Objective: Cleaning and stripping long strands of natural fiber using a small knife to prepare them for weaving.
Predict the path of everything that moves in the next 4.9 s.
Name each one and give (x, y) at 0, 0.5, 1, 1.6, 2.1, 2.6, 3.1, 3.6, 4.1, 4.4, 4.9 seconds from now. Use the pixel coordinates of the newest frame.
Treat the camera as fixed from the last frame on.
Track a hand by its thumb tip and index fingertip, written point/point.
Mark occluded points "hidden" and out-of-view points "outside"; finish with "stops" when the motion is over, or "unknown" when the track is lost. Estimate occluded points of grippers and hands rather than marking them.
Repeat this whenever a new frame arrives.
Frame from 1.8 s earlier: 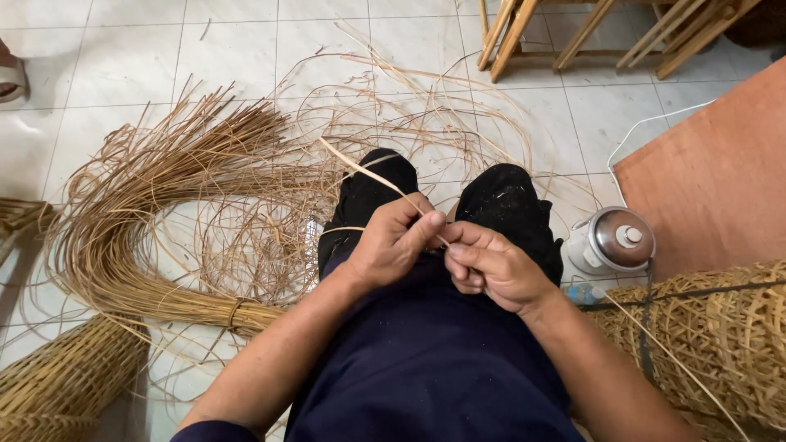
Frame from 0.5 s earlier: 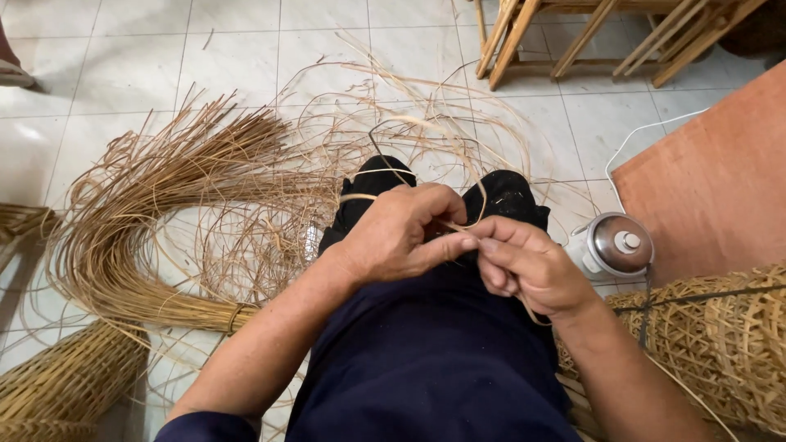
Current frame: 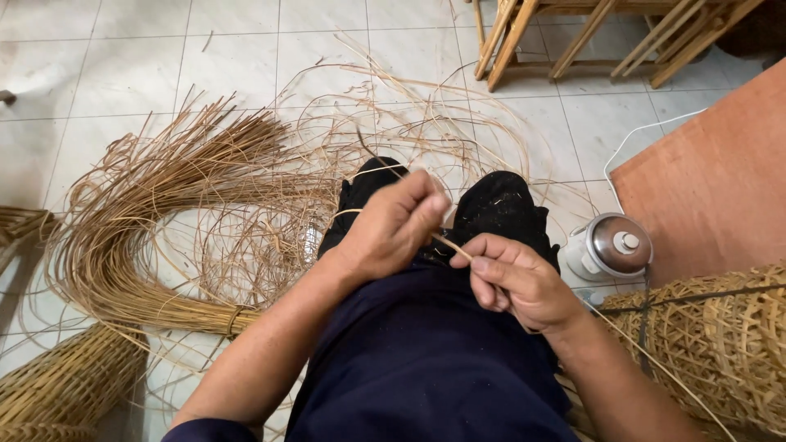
long thin rattan strand: (450, 244) (462, 242) (447, 243) (468, 243) (487, 243) (474, 257) (476, 271) (461, 272) (457, 276) (446, 287) (427, 287)
left hand: (444, 209)/(441, 216) (470, 254)/(462, 234) (435, 199)/(439, 206) (460, 214)/(443, 216) (477, 244)/(470, 236) (458, 256)/(468, 255) (464, 271)/(471, 271) (463, 287)/(463, 283) (461, 271)/(440, 284) (435, 277)/(422, 295) (383, 278)/(372, 295)
right hand: (480, 263)/(460, 261) (485, 252)/(465, 260) (478, 264)/(452, 262) (497, 254)/(476, 264) (495, 257)/(474, 258) (492, 261)/(474, 269) (486, 268)/(474, 280) (467, 276)/(471, 291) (468, 283)/(464, 298) (467, 291)/(462, 304) (476, 293)/(470, 308)

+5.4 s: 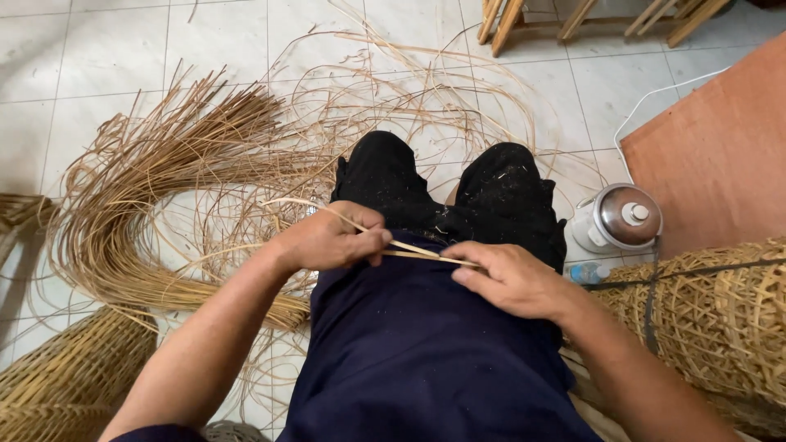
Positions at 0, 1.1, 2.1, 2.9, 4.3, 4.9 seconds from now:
long thin rattan strand: (424, 255) (427, 256) (431, 251) (459, 258) (439, 202) (424, 188)
left hand: (385, 241)/(376, 262) (400, 239)/(388, 263) (397, 249)/(401, 249) (440, 261)/(447, 261) (429, 216)/(430, 216) (414, 202)/(412, 206)
right hand: (460, 271)/(448, 265) (455, 266)/(455, 279) (469, 262)/(465, 282) (478, 260)/(457, 268) (781, 314)/outside (500, 289)/(479, 258)

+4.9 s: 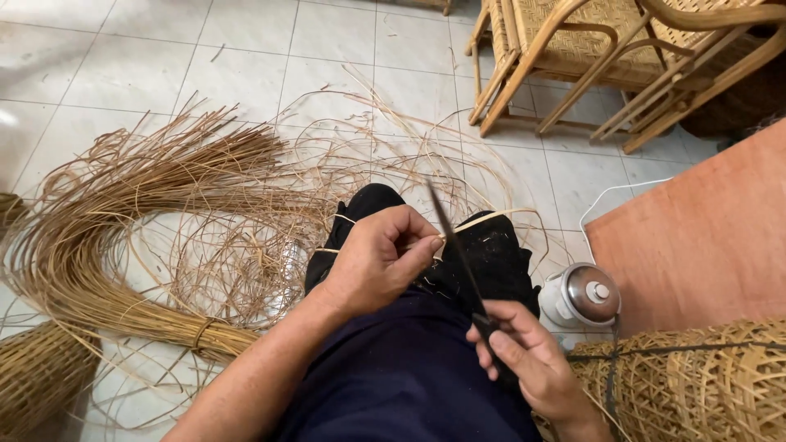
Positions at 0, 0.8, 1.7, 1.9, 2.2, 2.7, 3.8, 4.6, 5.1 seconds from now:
long thin rattan strand: (442, 236) (446, 248) (474, 278) (473, 288) (478, 303) (477, 311) (490, 303) (488, 319) (490, 335)
small black-handled knife: (468, 277) (463, 283) (500, 293) stops
left hand: (432, 247)/(429, 250) (434, 258)/(433, 262) (454, 281)/(456, 277) (460, 292)/(461, 288) (468, 313)/(468, 308) (472, 321)/(470, 314) (483, 309)/(485, 309) (484, 326)/(481, 321) (487, 343)/(480, 336)
right hand: (495, 337)/(476, 306) (482, 337)/(468, 305) (496, 305)/(491, 273) (490, 300)/(473, 300) (493, 301)/(488, 301) (477, 307)/(479, 291) (495, 304)/(486, 306) (492, 319)/(485, 324) (496, 335)/(501, 344)

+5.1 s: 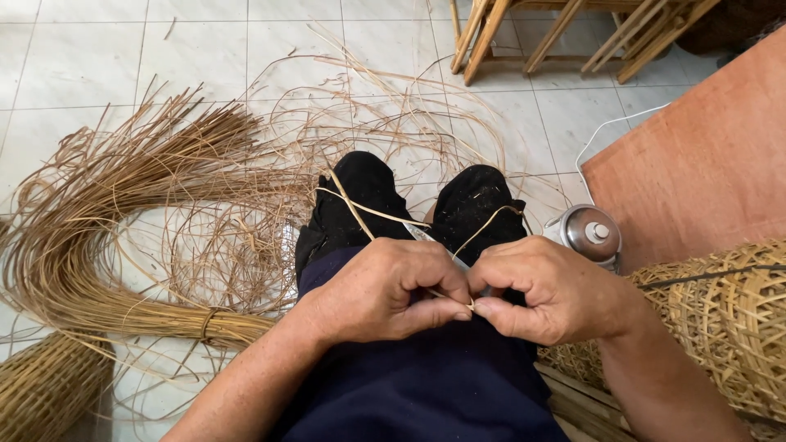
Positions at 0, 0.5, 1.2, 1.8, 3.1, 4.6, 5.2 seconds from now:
long thin rattan strand: (472, 304) (468, 297) (468, 299) (460, 288) (453, 299) (455, 291) (454, 288)
left hand: (467, 314)/(460, 307) (466, 306)/(454, 303) (464, 308)/(456, 307) (458, 297)/(450, 291) (450, 304)/(450, 304) (449, 321)/(455, 314) (448, 309)/(456, 306)
right hand: (478, 303)/(486, 311) (469, 286)/(470, 299) (476, 299)/(472, 303) (464, 297)/(476, 289) (465, 299)/(461, 307) (472, 310)/(468, 313) (470, 306)/(468, 312)

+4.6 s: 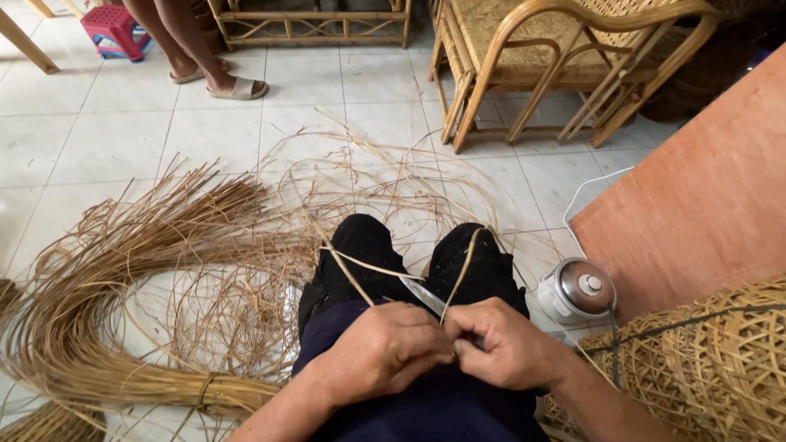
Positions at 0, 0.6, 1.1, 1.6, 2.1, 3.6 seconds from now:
long thin rattan strand: (445, 329) (443, 327) (447, 330) (419, 309) (441, 298) (421, 282)
left hand: (440, 357)/(444, 350) (438, 345)/(445, 342) (446, 337)/(442, 335) (410, 314)/(411, 311) (433, 297)/(430, 289) (419, 282)/(402, 284)
right hand: (461, 349)/(458, 351) (459, 344)/(458, 350) (453, 332)/(452, 345) (502, 290)/(510, 310) (454, 304)/(438, 312) (431, 294)/(416, 294)

